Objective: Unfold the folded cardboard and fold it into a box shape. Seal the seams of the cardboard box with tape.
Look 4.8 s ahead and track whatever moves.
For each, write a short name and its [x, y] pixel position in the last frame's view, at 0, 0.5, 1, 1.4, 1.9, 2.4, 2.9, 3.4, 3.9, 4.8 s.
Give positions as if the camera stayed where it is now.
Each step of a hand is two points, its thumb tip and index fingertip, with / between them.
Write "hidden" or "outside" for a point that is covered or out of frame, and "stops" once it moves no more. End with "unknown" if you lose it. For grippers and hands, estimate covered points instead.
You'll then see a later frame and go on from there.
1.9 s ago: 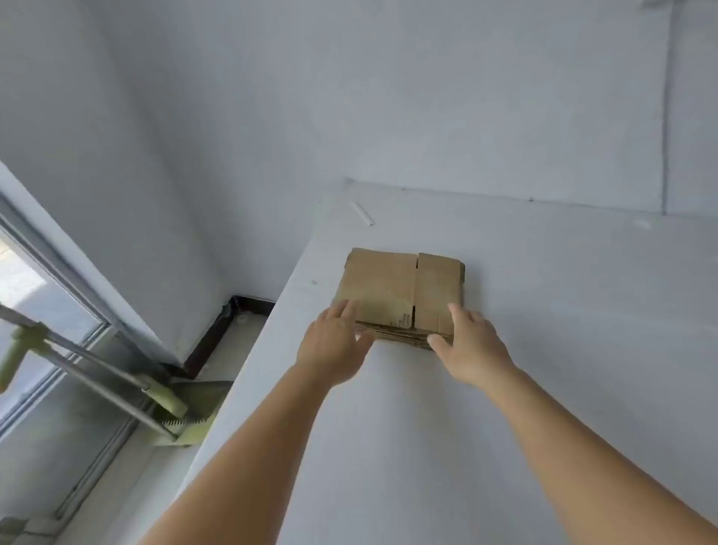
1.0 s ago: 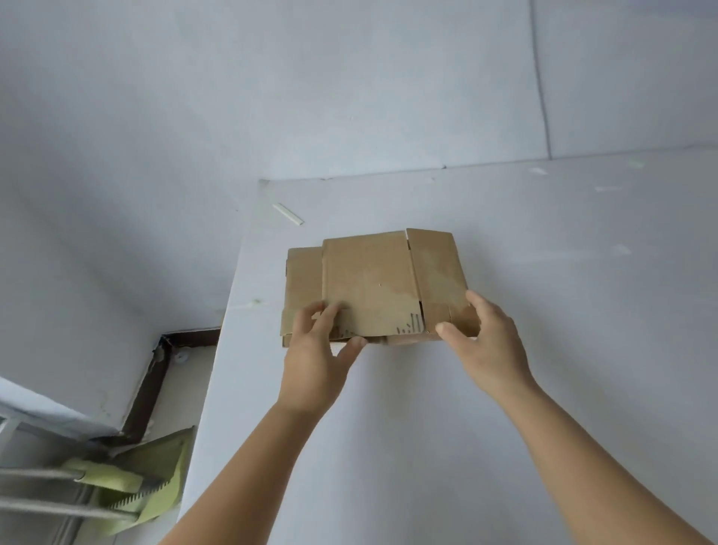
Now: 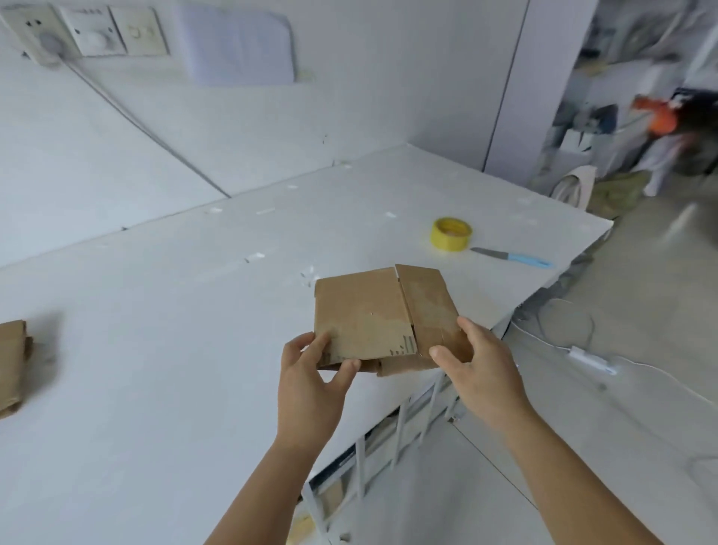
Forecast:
small brown cardboard box: [384, 318] [462, 244] [447, 203] [457, 186] [469, 191] [462, 211] [463, 216] [459, 222] [458, 221] [466, 215]
yellow tape roll: [451, 234] [451, 234] [451, 234] [451, 234] [451, 234] [451, 234] [451, 234] [451, 234] [451, 234] [456, 217]
left hand: [353, 359]/[330, 328] [429, 273]/[412, 254] [424, 225]/[408, 216] [437, 212]/[412, 191] [438, 215]/[429, 197] [449, 234]/[428, 220] [435, 235]/[442, 230] [428, 236]/[414, 206] [451, 227]/[437, 211] [458, 224]/[435, 219]
right hand: [433, 342]/[457, 311] [498, 258]/[509, 248] [473, 210]/[477, 206] [475, 189]/[464, 194] [477, 196]/[469, 203] [469, 222]/[457, 206] [462, 223]/[455, 221] [452, 222]/[438, 200] [457, 223]/[441, 222] [469, 218]/[456, 214]

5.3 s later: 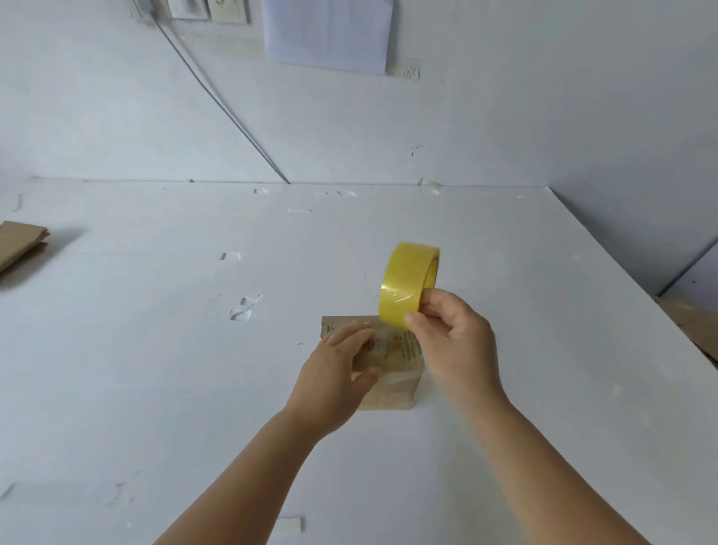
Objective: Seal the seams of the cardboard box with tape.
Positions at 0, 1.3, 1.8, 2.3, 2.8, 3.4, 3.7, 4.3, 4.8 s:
small brown cardboard box: [379, 360] [353, 368] stops
yellow tape roll: [408, 284] [351, 287] [351, 289] [344, 283] [333, 285] [343, 289] [350, 284] [340, 287] [334, 291]
left hand: [379, 366]/[379, 329] [329, 311]/[330, 323] [343, 313]/[325, 284] [344, 310]/[347, 301] [334, 312]/[325, 305] [318, 301]/[325, 306] [307, 294]/[319, 302] [316, 309]/[301, 305] [321, 315]/[315, 319]
right hand: [409, 315]/[406, 299] [366, 330]/[378, 322] [356, 331]/[353, 316] [378, 311]/[410, 289] [379, 296]/[384, 298] [386, 295]/[391, 301] [395, 287]/[398, 307] [388, 295]/[394, 273] [372, 310]/[376, 278]

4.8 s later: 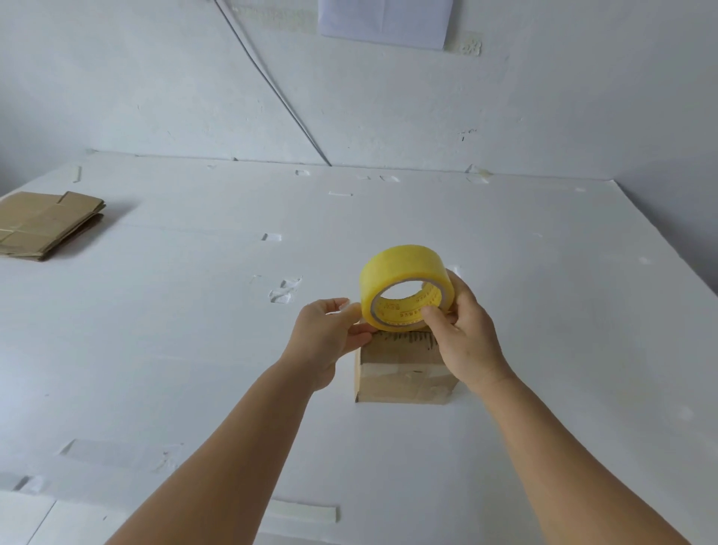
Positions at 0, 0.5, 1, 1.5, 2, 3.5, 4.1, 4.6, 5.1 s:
small brown cardboard box: [404, 364] [404, 364] [404, 364] [404, 364] [404, 364] [415, 354] [417, 354] [395, 355] [395, 361]
yellow tape roll: [406, 288] [409, 287] [417, 295] [415, 300] [413, 297] [520, 335] [509, 347] [498, 343] [492, 355]
left hand: [370, 307]/[362, 310] [367, 311]/[363, 307] [320, 309]/[323, 302] [341, 328]/[340, 324] [332, 321]/[336, 311] [405, 367]/[388, 282] [414, 370]/[395, 290] [462, 377]/[456, 313] [473, 373]/[451, 316]
right hand: [424, 305]/[429, 271] [429, 299]/[444, 258] [441, 302]/[448, 259] [438, 304]/[440, 261] [438, 309]/[441, 259] [518, 312]/[501, 288] [507, 331]/[489, 307] [494, 309]/[475, 306] [476, 332]/[468, 326]

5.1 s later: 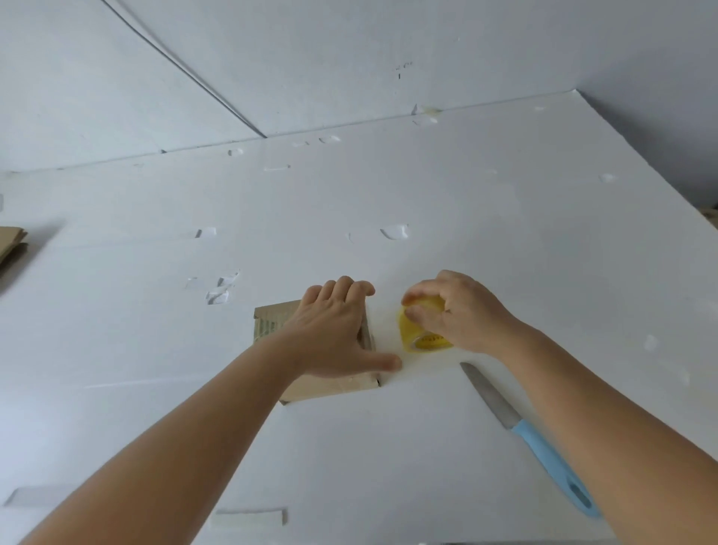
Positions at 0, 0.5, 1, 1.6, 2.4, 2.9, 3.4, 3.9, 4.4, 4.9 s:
small brown cardboard box: [314, 354] [334, 376] [334, 376] [334, 376] [334, 376] [334, 376] [334, 371] [338, 372] [336, 390] [336, 393]
yellow tape roll: [426, 325] [420, 322] [432, 297] [440, 292] [442, 274] [438, 280] [386, 226] [331, 247] [309, 258] [353, 212]
knife with blue handle: [524, 430] [524, 430] [524, 430] [488, 385] [467, 392] [435, 398] stops
left hand: [400, 351]/[378, 289] [402, 320]/[417, 302] [407, 312]/[416, 305] [411, 308]/[421, 299] [413, 294]/[420, 281] [416, 296]/[422, 289] [384, 254]/[386, 247] [334, 280]/[335, 266] [321, 290]/[327, 279] [329, 265]/[344, 245]
right hand: [405, 303]/[400, 297] [408, 282]/[412, 284] [461, 282]/[467, 276] [497, 386]/[497, 395] [448, 366]/[442, 362] [393, 313]/[400, 357] [386, 319]/[380, 339] [394, 355]/[392, 350] [365, 308]/[340, 305] [368, 231]/[371, 209]

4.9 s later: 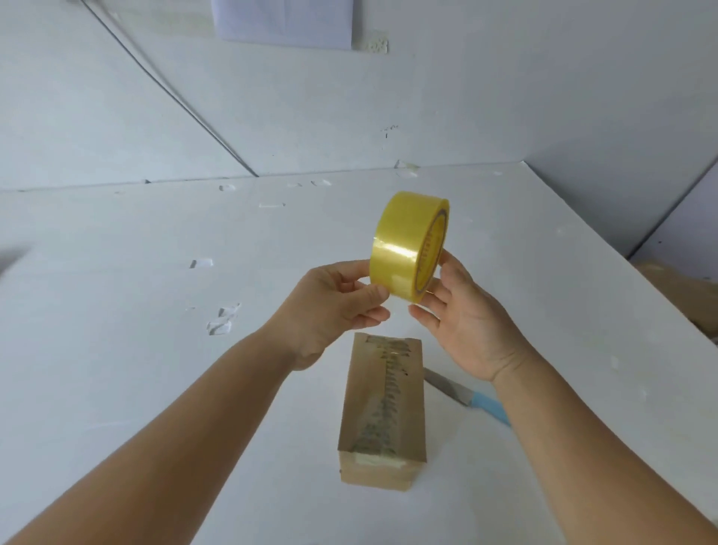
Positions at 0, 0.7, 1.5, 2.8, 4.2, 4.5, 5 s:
small brown cardboard box: [384, 408] [384, 408] [384, 408] [384, 408] [388, 421] [407, 422] [407, 422]
yellow tape roll: [408, 246] [445, 284] [481, 340] [468, 363] [480, 381] [479, 381] [477, 343]
left hand: [385, 291]/[400, 273] [404, 327]/[400, 336] [332, 328]/[334, 338] [351, 352]/[340, 363] [425, 357]/[441, 337] [461, 371]/[470, 377] [449, 349]/[457, 345]
right hand: [434, 261]/[413, 245] [509, 258]/[470, 245] [474, 311]/[473, 301] [469, 336]/[467, 333] [455, 355]/[474, 357] [472, 338]/[475, 354] [533, 331]/[513, 334]

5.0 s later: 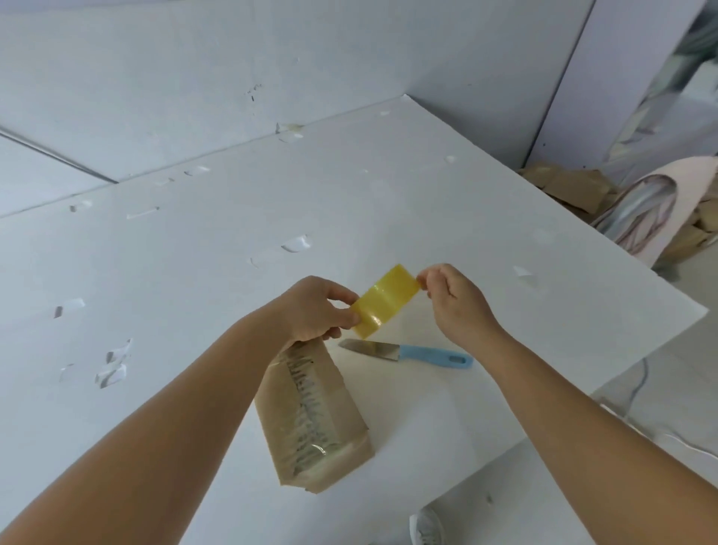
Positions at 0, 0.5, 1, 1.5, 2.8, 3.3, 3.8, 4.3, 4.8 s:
small brown cardboard box: [312, 416] [312, 416] [312, 416] [312, 416] [318, 409] [322, 405] [299, 382] stops
yellow tape roll: [384, 300] [368, 281] [372, 281] [371, 267] [266, 251] [251, 260] [272, 227] [276, 293] [288, 317]
knife with blue handle: [406, 353] [404, 348] [411, 348] [420, 370] [409, 363] stops
left hand: [357, 317]/[365, 309] [346, 308]/[349, 296] [353, 307]/[353, 293] [352, 299]/[352, 284] [265, 290]/[262, 278] [263, 302]/[259, 288] [256, 275]/[262, 258] [244, 342]/[240, 350] [243, 365]/[249, 378]
right hand: [432, 271]/[416, 279] [412, 341]/[416, 343] [420, 333]/[448, 353] [401, 356]/[395, 355] [322, 335]/[331, 351] [317, 329]/[321, 310] [309, 249]/[305, 246] [270, 276]/[279, 236] [299, 285]/[291, 253]

